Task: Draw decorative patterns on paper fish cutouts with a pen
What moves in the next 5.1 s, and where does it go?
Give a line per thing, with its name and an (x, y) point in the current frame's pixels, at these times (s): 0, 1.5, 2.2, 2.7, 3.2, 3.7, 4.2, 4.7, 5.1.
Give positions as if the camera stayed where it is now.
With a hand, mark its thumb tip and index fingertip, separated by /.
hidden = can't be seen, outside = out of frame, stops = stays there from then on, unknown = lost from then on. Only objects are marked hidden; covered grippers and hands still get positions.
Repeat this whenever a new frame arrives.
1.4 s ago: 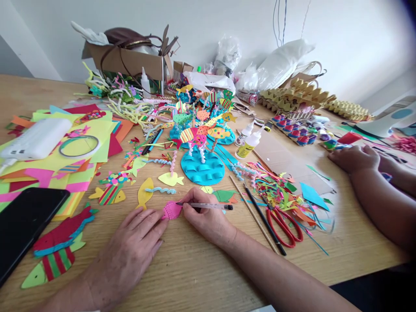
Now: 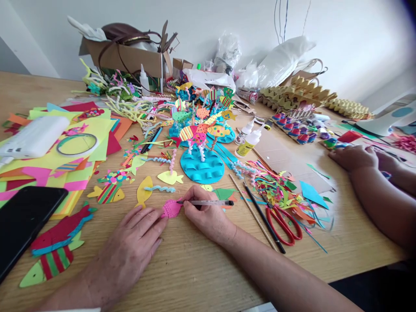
clear pen with black ends: (205, 203) (202, 211) stops
right hand: (185, 203)/(183, 206) (178, 208)/(175, 209) (180, 210)/(175, 211) (179, 210)/(175, 211) (180, 210)/(176, 211) (182, 210)/(178, 212) (181, 212)/(177, 212) stops

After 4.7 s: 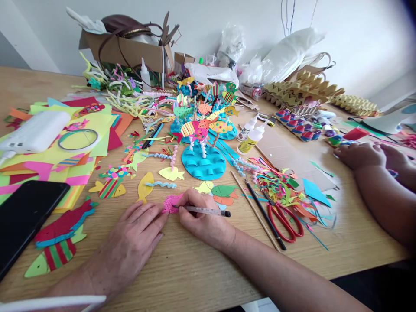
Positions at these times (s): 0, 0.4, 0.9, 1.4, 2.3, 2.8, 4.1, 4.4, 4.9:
clear pen with black ends: (203, 210) (204, 208) (204, 210) (204, 210) (205, 211) (204, 210) (209, 204) stops
right hand: (182, 209)/(178, 210) (183, 208)/(180, 210) (184, 209)/(180, 210) (183, 209)/(180, 212) (185, 210)/(183, 213) (183, 211)/(182, 214) (188, 209)/(187, 211) stops

